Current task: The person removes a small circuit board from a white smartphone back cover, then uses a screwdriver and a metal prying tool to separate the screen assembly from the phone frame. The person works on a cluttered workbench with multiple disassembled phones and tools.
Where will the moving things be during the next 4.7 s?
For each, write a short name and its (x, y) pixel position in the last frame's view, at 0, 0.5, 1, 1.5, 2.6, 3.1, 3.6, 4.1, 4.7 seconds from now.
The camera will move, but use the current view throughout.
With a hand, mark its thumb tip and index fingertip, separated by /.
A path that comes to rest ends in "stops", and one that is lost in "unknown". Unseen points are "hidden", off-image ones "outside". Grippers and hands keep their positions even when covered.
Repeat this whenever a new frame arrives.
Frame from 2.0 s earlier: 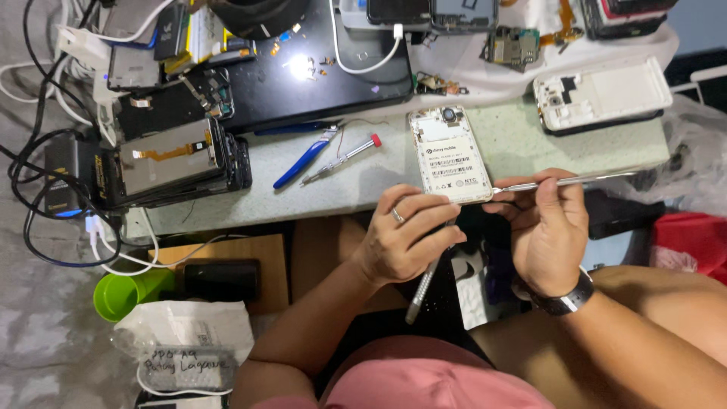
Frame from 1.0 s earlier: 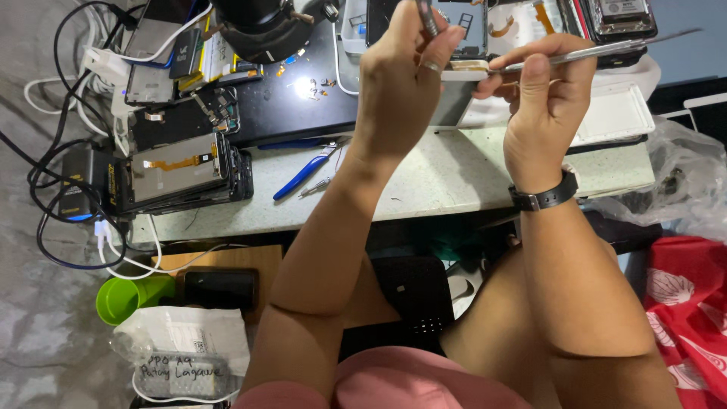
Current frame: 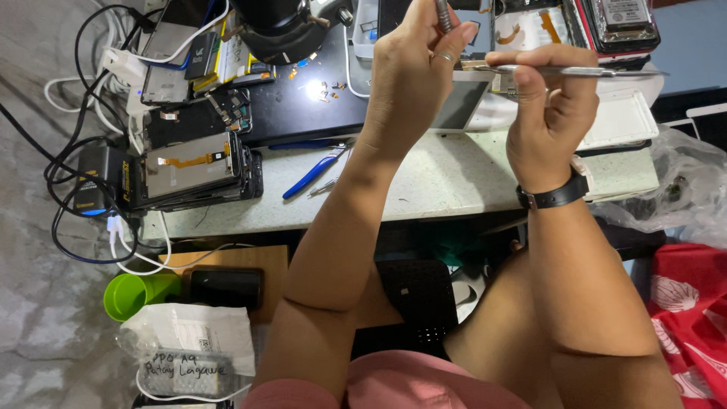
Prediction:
flat metal prying tool: (443, 14) (443, 8) (400, 9) (406, 49) (446, 12) (440, 14) (408, 27) (450, 23) (451, 20)
slim silver screwdriver: (568, 70) (548, 37) (553, 29) (552, 34) (544, 40) (532, 41) stops
left hand: (469, 22)/(454, 27) (472, 32)/(455, 36) (446, 34)/(433, 31) (451, 57)/(439, 49) (465, 31)/(441, 22) (462, 38)/(435, 41) (446, 48)/(434, 50) (462, 54)/(445, 42) (465, 33)/(452, 15)
right hand: (522, 66)/(534, 57) (500, 50)/(507, 48) (503, 44)/(506, 31) (500, 45)/(504, 31) (495, 52)/(500, 39) (484, 54)/(486, 47) stops

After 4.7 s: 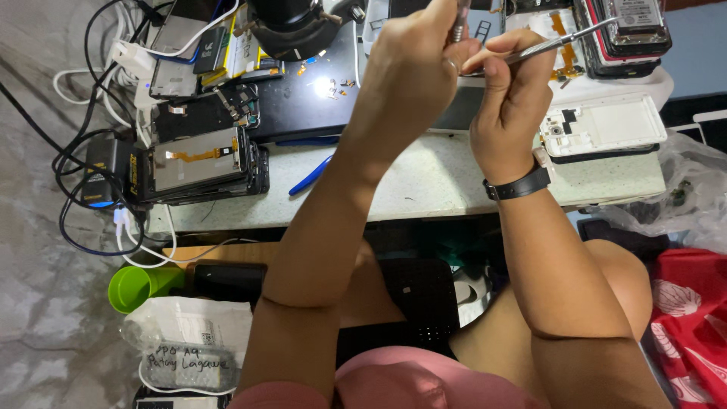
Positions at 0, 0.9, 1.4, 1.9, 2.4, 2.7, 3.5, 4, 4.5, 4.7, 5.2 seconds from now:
flat metal prying tool: (461, 19) (418, 25) (443, 46) (455, 44) (444, 15) (447, 12) (414, 39) (453, 23) (447, 20) (402, 29) (409, 33)
slim silver screwdriver: (543, 47) (546, 42) (543, 40) (545, 43) (546, 42) (553, 35) (550, 45) stops
left hand: (474, 33)/(462, 14) (451, 40)/(437, 36) (460, 57)/(444, 56) (470, 51)/(458, 44) (461, 24)/(440, 36) (466, 18)/(447, 31) (456, 57)/(445, 51) (472, 36)/(453, 25) (464, 29)/(442, 34) (441, 41)/(431, 41) (446, 49)/(434, 52)

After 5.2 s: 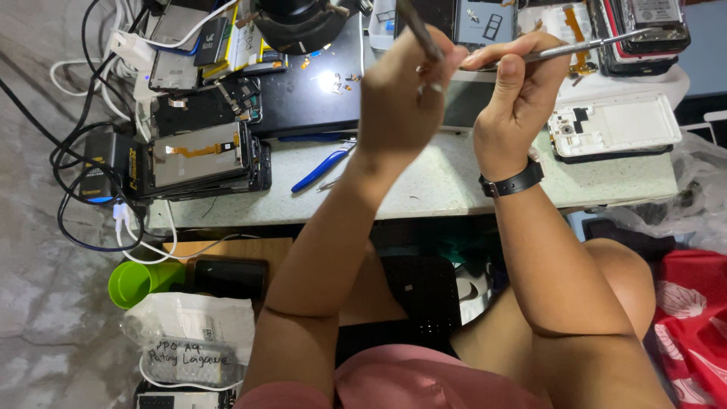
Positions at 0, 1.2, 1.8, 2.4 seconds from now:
flat metal prying tool: (420, 33) (377, 47) (379, 55) (389, 78)
slim silver screwdriver: (567, 49) (561, 44) (566, 48) (574, 75)
left hand: (458, 51)/(445, 53) (430, 56)/(421, 55) (425, 71)/(421, 69) (437, 94)/(429, 85)
right hand: (509, 56)/(510, 55) (505, 52)/(507, 50) (509, 56)/(511, 53) (515, 80)/(520, 70)

